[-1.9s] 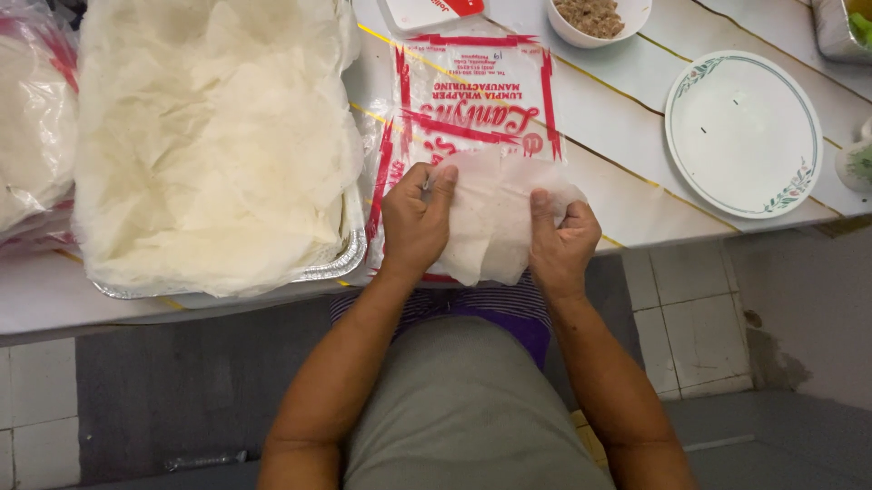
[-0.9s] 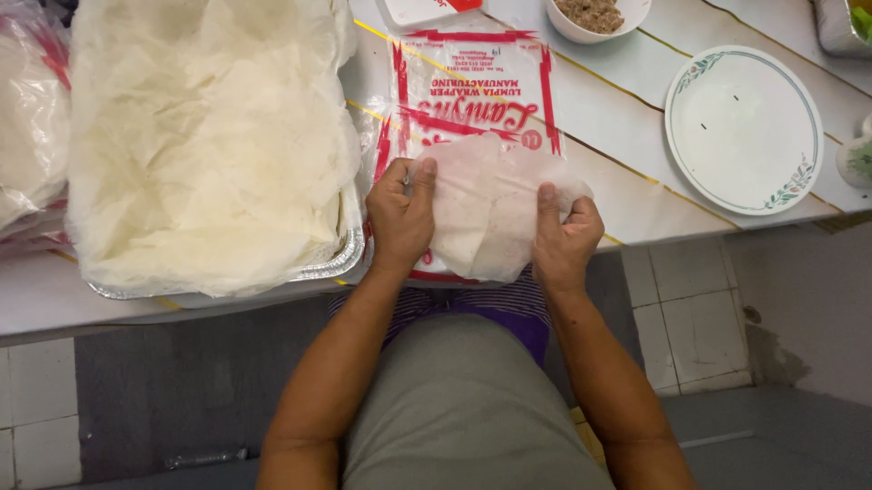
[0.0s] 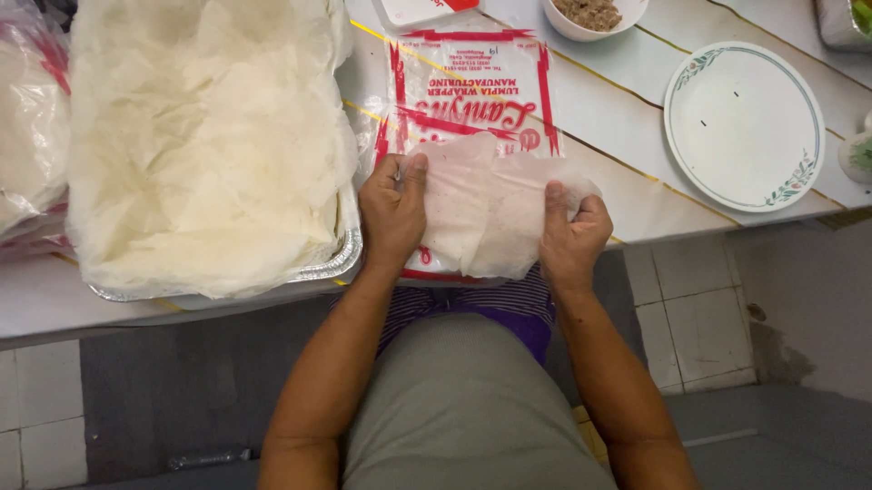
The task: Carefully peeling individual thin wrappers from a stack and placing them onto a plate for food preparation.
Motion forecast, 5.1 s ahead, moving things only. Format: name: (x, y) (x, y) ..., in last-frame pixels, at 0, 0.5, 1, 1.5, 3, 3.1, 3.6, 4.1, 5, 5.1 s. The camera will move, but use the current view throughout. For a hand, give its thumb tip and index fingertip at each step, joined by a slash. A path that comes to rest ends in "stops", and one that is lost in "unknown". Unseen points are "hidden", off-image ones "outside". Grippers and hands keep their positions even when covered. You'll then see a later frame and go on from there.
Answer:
thin round lumpia wrapper: (461, 201) (463, 199) (466, 205) (475, 212) (479, 222) (477, 222) (471, 222) (468, 208) (470, 187) (469, 187)
thin lumpia wrapper with ragged edge: (515, 211) (520, 210) (523, 219) (529, 226) (507, 236) (505, 236) (500, 240) (501, 240) (505, 231) (505, 230)
left hand: (417, 156)/(420, 182) (415, 156)/(417, 179) (468, 173)/(456, 172) (485, 175)/(474, 172) (497, 182)/(494, 186) (494, 181)/(491, 186) (476, 176)/(474, 179) (452, 160)/(449, 170) (447, 139)/(441, 149) (448, 141)/(438, 150)
right hand: (556, 185)/(557, 210) (564, 186)/(566, 210) (564, 188)/(565, 208) (573, 201)/(571, 212) (511, 196)/(520, 178) (504, 197)/(515, 190) (505, 187)/(506, 191) (519, 176)/(521, 188) (538, 172)/(536, 185) (537, 171)/(537, 184)

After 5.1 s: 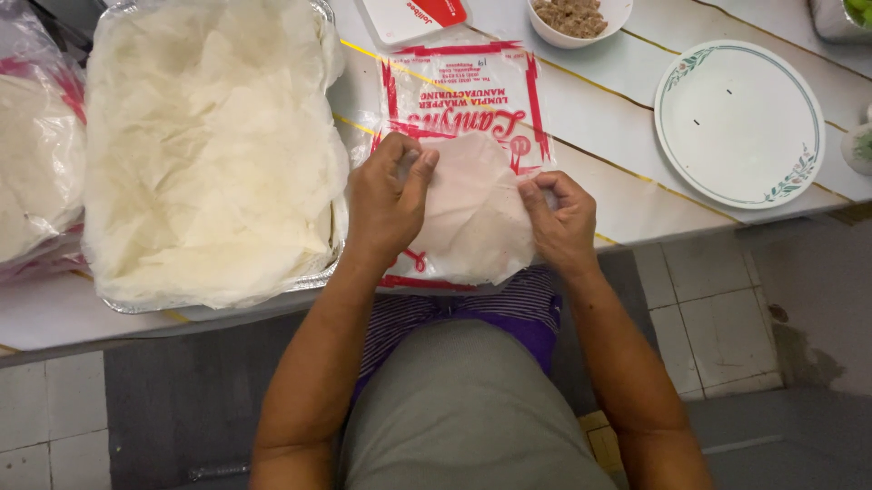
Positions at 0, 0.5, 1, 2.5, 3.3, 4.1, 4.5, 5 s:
thin round lumpia wrapper: (455, 195) (461, 191) (473, 193) (465, 200) (452, 192) (464, 206) (453, 201) (443, 194)
thin lumpia wrapper with ragged edge: (492, 235) (494, 234) (501, 234) (484, 244) (507, 228) (477, 252) (478, 250) (481, 245)
left hand: (431, 152)/(422, 161) (436, 155)/(425, 156) (465, 175)/(457, 165) (443, 152)/(439, 174) (433, 144)/(429, 167) (462, 178)/(456, 192) (429, 160)/(426, 181) (411, 151)/(410, 175)
right hand: (523, 177)/(525, 190) (528, 177)/(531, 190) (520, 189)/(527, 195) (501, 195)/(503, 205) (516, 202)/(529, 195) (471, 213)/(483, 231) (480, 212)/(489, 223) (489, 207)/(495, 218)

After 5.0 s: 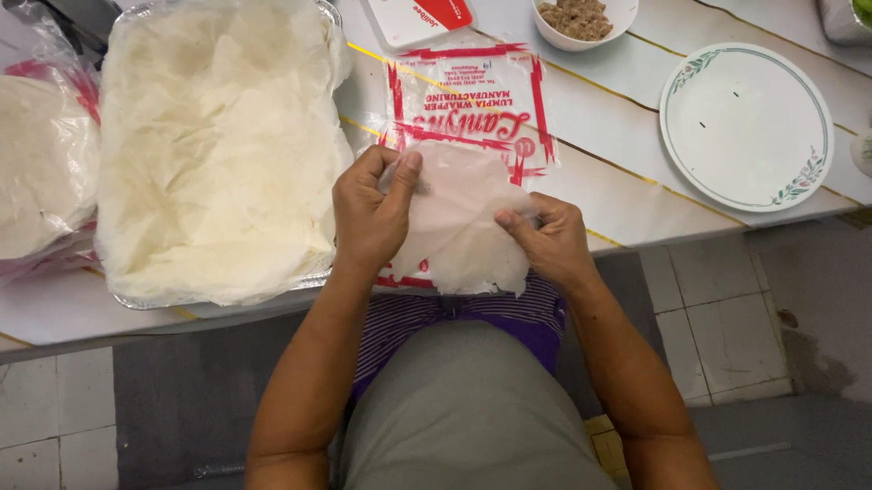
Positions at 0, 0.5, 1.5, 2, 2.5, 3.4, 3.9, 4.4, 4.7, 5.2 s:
thin round lumpia wrapper: (447, 195) (435, 188) (421, 170) (409, 167) (395, 167) (112, 177) (164, 189) (225, 226) (240, 222) (231, 227)
thin lumpia wrapper with ragged edge: (485, 246) (496, 240) (500, 235) (505, 232) (511, 227) (515, 223) (512, 211) (534, 204) (506, 203) (524, 200)
left hand: (416, 152)/(415, 176) (392, 141)/(399, 167) (361, 123)/(373, 151) (344, 121)/(356, 147) (328, 121)/(341, 149) outside/(9, 179) (110, 116)/(98, 133) (263, 250)/(262, 247) (236, 252)/(241, 227) (237, 271)/(241, 258)
right hand: (493, 208)/(499, 220) (512, 203)/(517, 216) (524, 199)/(526, 210) (526, 198)/(528, 209) (541, 193)/(540, 206) (533, 196)/(531, 203) (541, 181)/(543, 197) (538, 177)/(548, 197) (516, 182)/(517, 191) (541, 176)/(542, 186)

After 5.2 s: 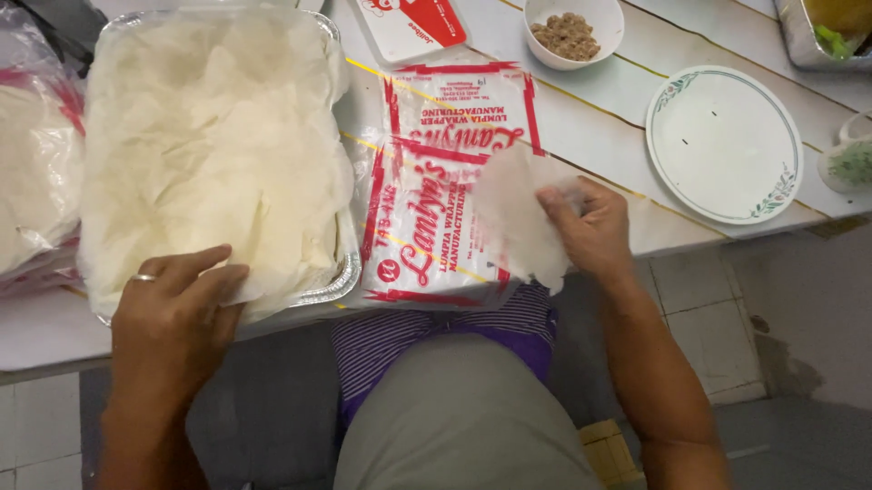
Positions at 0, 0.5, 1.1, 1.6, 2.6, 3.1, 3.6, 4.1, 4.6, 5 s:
thin lumpia wrapper with ragged edge: (525, 214) (582, 203) (656, 207) (649, 212) (532, 299) (466, 298) (441, 311) (465, 297) (437, 202) (436, 216)
white plate with green floral rim: (723, 144) (723, 144) (723, 144) (723, 144) (723, 144) (731, 134) (679, 166) (485, 184) stops
empty clear wrapper bag with red print: (441, 223) (441, 223) (451, 222) stops
left hand: (234, 288)/(239, 275) (454, 374)/(443, 334) (534, 316)/(519, 240) (525, 279)/(532, 246) (555, 283)/(544, 278) (469, 285)/(455, 295) (451, 303)/(441, 312) (472, 298)/(463, 294) (428, 212)/(409, 214) (428, 233)/(422, 227)
right hand: (542, 191)/(541, 200) (605, 178)/(601, 187) (689, 181)/(686, 201) (672, 185)/(670, 198) (692, 227)/(711, 218) (735, 201)/(797, 199) (706, 248)/(714, 217) (557, 224)/(550, 197) (539, 255)/(549, 215) (539, 300)/(538, 275)

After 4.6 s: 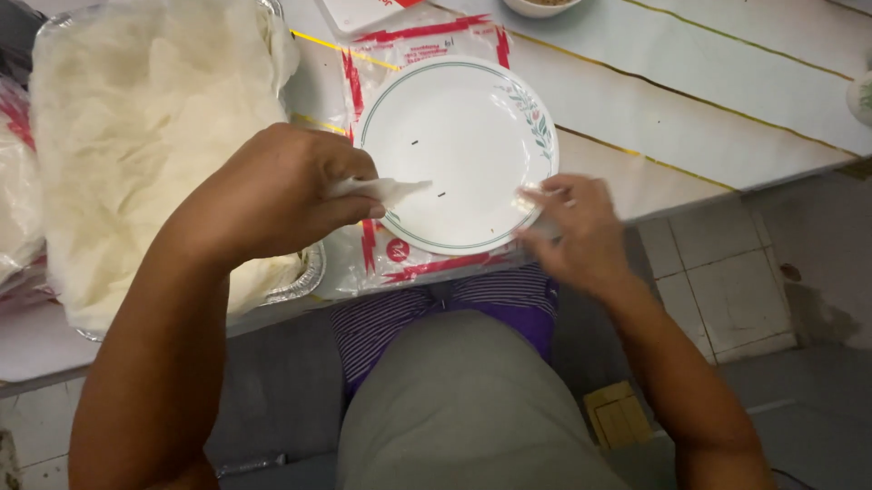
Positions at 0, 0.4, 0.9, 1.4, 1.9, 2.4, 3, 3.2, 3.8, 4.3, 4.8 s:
thin lumpia wrapper with ragged edge: (381, 192) (386, 206) (432, 225) (445, 184) (465, 156) (471, 122) (451, 200) (443, 195) stops
left hand: (372, 203)/(353, 207) (376, 225)/(371, 219) (444, 231)/(413, 226) (422, 161)/(430, 121) (463, 112)/(445, 109) (451, 93)/(446, 80) (418, 223)/(408, 200) (414, 229)/(415, 219) (399, 228)/(393, 206) (401, 231)/(395, 209) (402, 233)/(399, 212)
right hand: (516, 232)/(524, 188) (518, 280)/(515, 253) (603, 211)/(611, 110) (497, 175)/(499, 136) (516, 160)/(529, 124) (500, 146)/(494, 122) (466, 145)/(470, 105) (464, 128)/(458, 109) (502, 128)/(489, 116) (475, 145)/(469, 106) (589, 107)/(594, 72)

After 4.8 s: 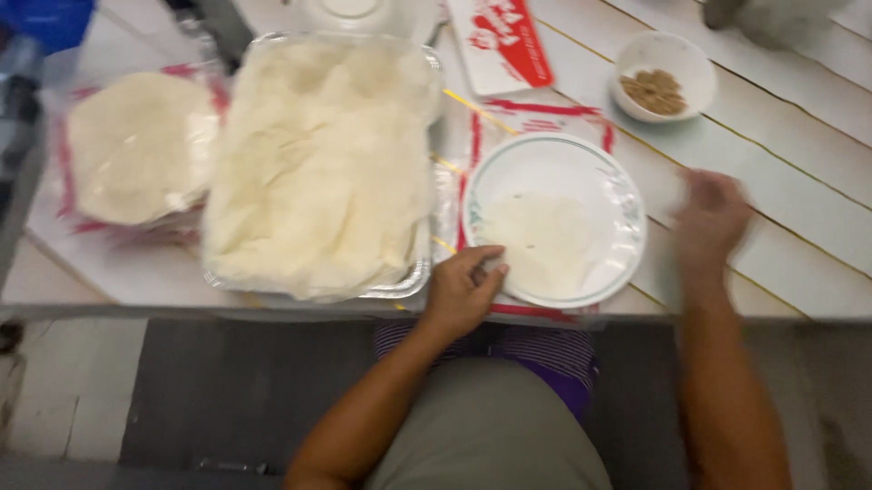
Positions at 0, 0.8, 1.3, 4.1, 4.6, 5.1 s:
right hand: (683, 205)/(696, 177) (741, 217)/(731, 218) (728, 224)/(723, 218) unknown

